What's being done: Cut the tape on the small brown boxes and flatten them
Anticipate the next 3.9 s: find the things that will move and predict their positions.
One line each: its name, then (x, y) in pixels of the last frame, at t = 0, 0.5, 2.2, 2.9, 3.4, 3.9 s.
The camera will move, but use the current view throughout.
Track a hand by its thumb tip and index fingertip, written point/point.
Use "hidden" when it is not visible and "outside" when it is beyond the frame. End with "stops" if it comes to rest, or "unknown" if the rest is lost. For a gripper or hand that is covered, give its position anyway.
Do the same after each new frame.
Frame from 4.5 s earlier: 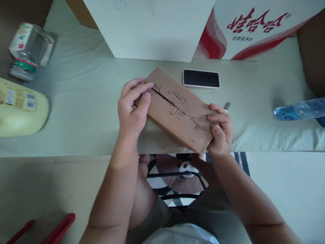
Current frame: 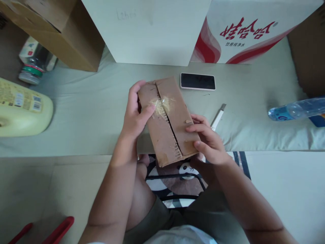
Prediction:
small brown cardboard box: (168, 121) (168, 122) (184, 126) (187, 128) stops
white utility knife: (217, 120) (217, 120) (279, 131) (231, 141) (209, 145) (203, 142)
left hand: (156, 103)/(147, 83) (159, 102)/(147, 95) (169, 109)/(158, 102) (172, 111)/(167, 105) stops
right hand: (193, 143)/(184, 132) (192, 144)/(183, 135) (243, 121)/(261, 113) unknown

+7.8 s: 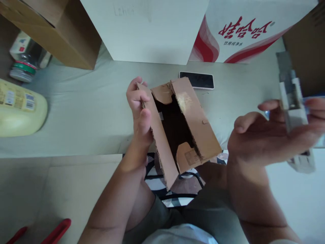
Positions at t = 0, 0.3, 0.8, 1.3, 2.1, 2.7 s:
small brown cardboard box: hidden (179, 124) (182, 120) (179, 116) (168, 99) (176, 99)
white utility knife: hidden (221, 116) (225, 111) (228, 106) stops

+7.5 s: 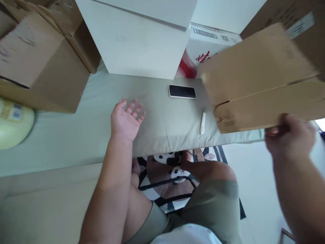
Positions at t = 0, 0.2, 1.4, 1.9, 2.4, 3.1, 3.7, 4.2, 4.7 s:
small brown cardboard box: (262, 81) (295, 72) hidden hidden hidden hidden hidden hidden hidden
small brown cardboard box: (41, 66) (41, 66) hidden (80, 80) (174, 125) (166, 132) (167, 132) (147, 119) (176, 91)
left hand: (126, 99)/(126, 101) (131, 101)/(133, 101) (75, 114)/(74, 116) (7, 140)/(13, 145) (129, 100)/(142, 98) (153, 101)/(148, 97) (155, 106)/(158, 104) (114, 98)/(120, 94) (148, 103)/(155, 114)
right hand: (274, 113)/(287, 121) outside unknown

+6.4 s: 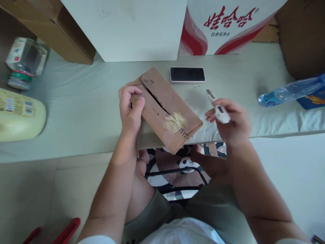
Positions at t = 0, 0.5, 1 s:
white utility knife: (218, 108) (231, 124) (217, 128)
right hand: (219, 110)/(212, 105) (241, 126)/(225, 129) (221, 128)/(204, 129)

